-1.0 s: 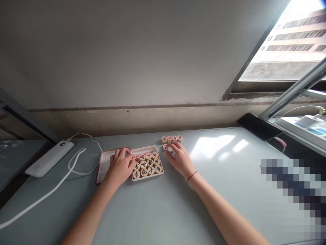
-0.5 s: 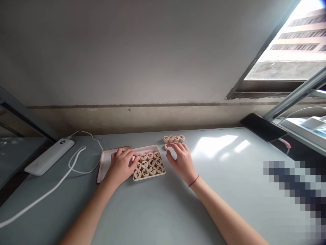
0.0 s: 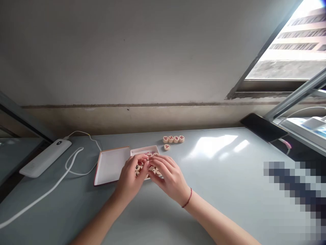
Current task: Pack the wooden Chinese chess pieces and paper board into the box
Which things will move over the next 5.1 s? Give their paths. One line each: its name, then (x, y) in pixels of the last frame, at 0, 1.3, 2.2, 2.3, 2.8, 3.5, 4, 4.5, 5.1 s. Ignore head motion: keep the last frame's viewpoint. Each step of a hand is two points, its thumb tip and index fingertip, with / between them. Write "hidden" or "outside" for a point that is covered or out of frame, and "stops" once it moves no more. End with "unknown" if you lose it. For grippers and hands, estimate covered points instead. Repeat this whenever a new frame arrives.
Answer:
red-character wooden chess piece: (148, 159) (167, 143) stops
red-character wooden chess piece: hidden (142, 158) (172, 145) (176, 144) (174, 146) hidden hidden hidden hidden
red-character wooden chess piece: hidden hidden (143, 154) (140, 153) (150, 161) (174, 144) stops
red-character wooden chess piece: (149, 154) (149, 154) (149, 154) (149, 154) (149, 154) (149, 154) (149, 154) (149, 156) (177, 144)
left hand: (146, 162)/(147, 159) (142, 156)/(141, 160) (144, 155)/(143, 152) (142, 155)/(141, 151) (148, 165)/(153, 157) (149, 164)/(152, 155) (143, 155)/(146, 154) (149, 156)/(148, 158) (150, 154)/(148, 153)
right hand: (150, 170)/(146, 163) (155, 158)/(156, 152) (172, 148)/(170, 146) (176, 146)/(175, 146) (151, 168)/(150, 164) (176, 148)/(173, 146) (169, 151)/(162, 147) (164, 159)/(155, 154) (177, 147)/(175, 140)

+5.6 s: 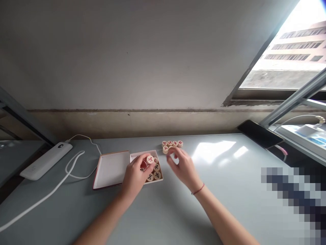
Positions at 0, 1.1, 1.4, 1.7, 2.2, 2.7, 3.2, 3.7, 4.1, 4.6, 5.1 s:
red-character wooden chess piece: (150, 159) (178, 148) stops
red-character wooden chess piece: (155, 160) (155, 160) (155, 160) (155, 160) (155, 161) (184, 144) (182, 151) hidden hidden hidden hidden
red-character wooden chess piece: hidden hidden hidden hidden hidden (150, 157) (152, 160) (181, 145) (184, 148) stops
left hand: (153, 162)/(151, 157) (146, 160)/(149, 156) (147, 160)/(150, 158) (151, 161)/(152, 163) (155, 161)/(154, 162) (150, 160)/(150, 158) (152, 163)/(154, 157) (155, 165)/(157, 158) (149, 163)/(153, 158) (135, 159)/(138, 164) (136, 172)/(137, 173)
right hand: (169, 156)/(167, 154) (180, 153)/(178, 149) (179, 151)/(177, 146) (169, 164)/(158, 156) (166, 163)/(157, 156) (187, 146)/(183, 142) (178, 149)/(176, 150) (181, 149)/(180, 144) (184, 152)/(183, 150) (165, 156)/(160, 155) (156, 161)/(159, 172)

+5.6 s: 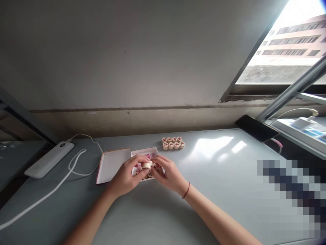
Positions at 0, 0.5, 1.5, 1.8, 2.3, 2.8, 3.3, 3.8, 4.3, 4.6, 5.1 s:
black-character wooden chess piece: (151, 163) (168, 154) (167, 154) (167, 154) hidden hidden hidden hidden hidden hidden hidden
black-character wooden chess piece: (146, 165) (138, 156) (170, 150) (171, 150) (168, 151) stops
black-character wooden chess piece: (144, 167) (144, 167) hidden hidden hidden hidden hidden (143, 167) (152, 163) (163, 153) (173, 150)
left hand: (146, 168)/(148, 165) (141, 160)/(140, 154) (147, 166)/(149, 159) (145, 165)/(148, 159) (143, 164)/(147, 158) (141, 163)/(146, 158) (142, 163)/(146, 158) (143, 168)/(143, 167) (146, 165)/(146, 162) (146, 163)/(145, 162) (145, 163)/(145, 157)
right hand: (152, 169)/(149, 166) (169, 151)/(173, 160) (169, 147)/(176, 157) (170, 149)/(177, 159) (168, 155)/(171, 156) (168, 155)/(169, 154) (166, 153)/(168, 154) (156, 158)/(156, 162) (153, 163)/(152, 166) (167, 154)/(168, 159) (173, 149)/(181, 156)

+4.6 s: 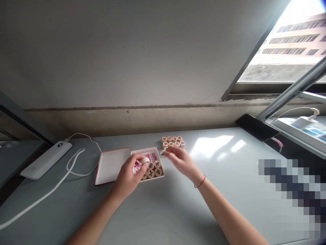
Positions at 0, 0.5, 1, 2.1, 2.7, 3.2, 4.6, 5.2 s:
black-character wooden chess piece: (164, 153) (174, 150) hidden hidden hidden hidden hidden hidden
black-character wooden chess piece: (145, 161) (144, 158) (162, 155) (172, 149) stops
black-character wooden chess piece: (151, 165) (151, 165) (151, 165) (151, 165) (150, 165) (158, 161) hidden (178, 152)
black-character wooden chess piece: hidden hidden hidden hidden hidden (152, 162) (166, 157) (179, 149)
left hand: (146, 163)/(146, 162) (145, 163)/(145, 156) (153, 170)/(153, 160) (151, 177)/(153, 161) (150, 167)/(149, 167) (152, 166)/(153, 162) (157, 173)/(157, 158) (151, 169)/(154, 161)
right hand: (167, 154)/(169, 159) (174, 148)/(182, 156) (164, 156)/(168, 163) (174, 153)/(178, 157) (160, 161)/(157, 165) (159, 164)/(156, 162) (167, 157)/(170, 162) (179, 151)/(186, 158)

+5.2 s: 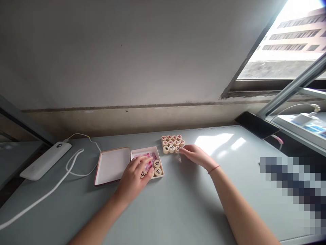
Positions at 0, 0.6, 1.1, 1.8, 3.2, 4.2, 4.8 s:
black-character wooden chess piece: (157, 163) (157, 163) (159, 163) (185, 145) hidden hidden hidden
black-character wooden chess piece: hidden hidden (157, 165) (152, 158) (184, 147) stops
left hand: (150, 168)/(153, 160) (160, 175)/(153, 163) (160, 166)/(157, 167) (150, 163)/(154, 158) (155, 179)/(157, 162) (138, 181)/(138, 176) (135, 180)/(137, 176)
right hand: (179, 150)/(185, 157) (168, 162)/(160, 158) (164, 163)/(156, 162) (186, 147)/(192, 153) (185, 147)/(190, 155) (160, 163)/(158, 168) (160, 164)/(159, 169)

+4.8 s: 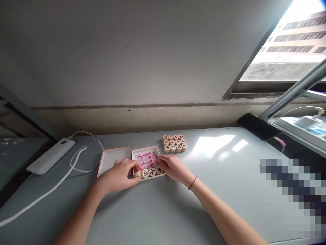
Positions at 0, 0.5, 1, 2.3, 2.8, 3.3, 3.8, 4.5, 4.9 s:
black-character wooden chess piece: (138, 175) (155, 165) (170, 156) stops
black-character wooden chess piece: hidden (150, 166) (141, 155) (144, 159) (143, 160) (153, 161) (180, 148) (175, 155) (174, 155)
left hand: (137, 177)/(139, 174) (152, 168)/(153, 166) (143, 157)/(141, 153) (143, 162)/(145, 157) (143, 161)/(146, 158) (152, 165)/(154, 157) (146, 173)/(146, 171) (146, 177)/(143, 174) (144, 169)/(144, 171)
right hand: (161, 162)/(160, 167) (154, 169)/(159, 173) (169, 155)/(176, 163) (167, 161)/(175, 162) (169, 158)/(174, 161) (155, 162)/(158, 167) (182, 149)/(186, 155) (177, 154)/(188, 159) (175, 155)/(186, 160)

